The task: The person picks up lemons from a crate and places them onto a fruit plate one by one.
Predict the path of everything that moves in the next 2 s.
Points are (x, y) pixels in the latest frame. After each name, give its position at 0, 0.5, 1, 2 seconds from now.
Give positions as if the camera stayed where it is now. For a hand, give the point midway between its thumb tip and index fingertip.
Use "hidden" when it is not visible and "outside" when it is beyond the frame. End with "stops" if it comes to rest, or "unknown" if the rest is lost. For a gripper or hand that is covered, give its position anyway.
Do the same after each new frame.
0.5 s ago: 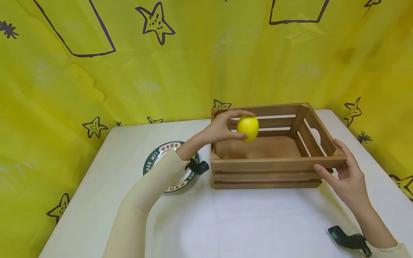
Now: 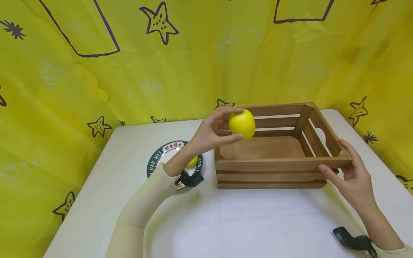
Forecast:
yellow lemon: (242, 125) (216, 129) (185, 133) (168, 150)
left hand: (244, 124) (216, 130) (184, 132) (168, 147)

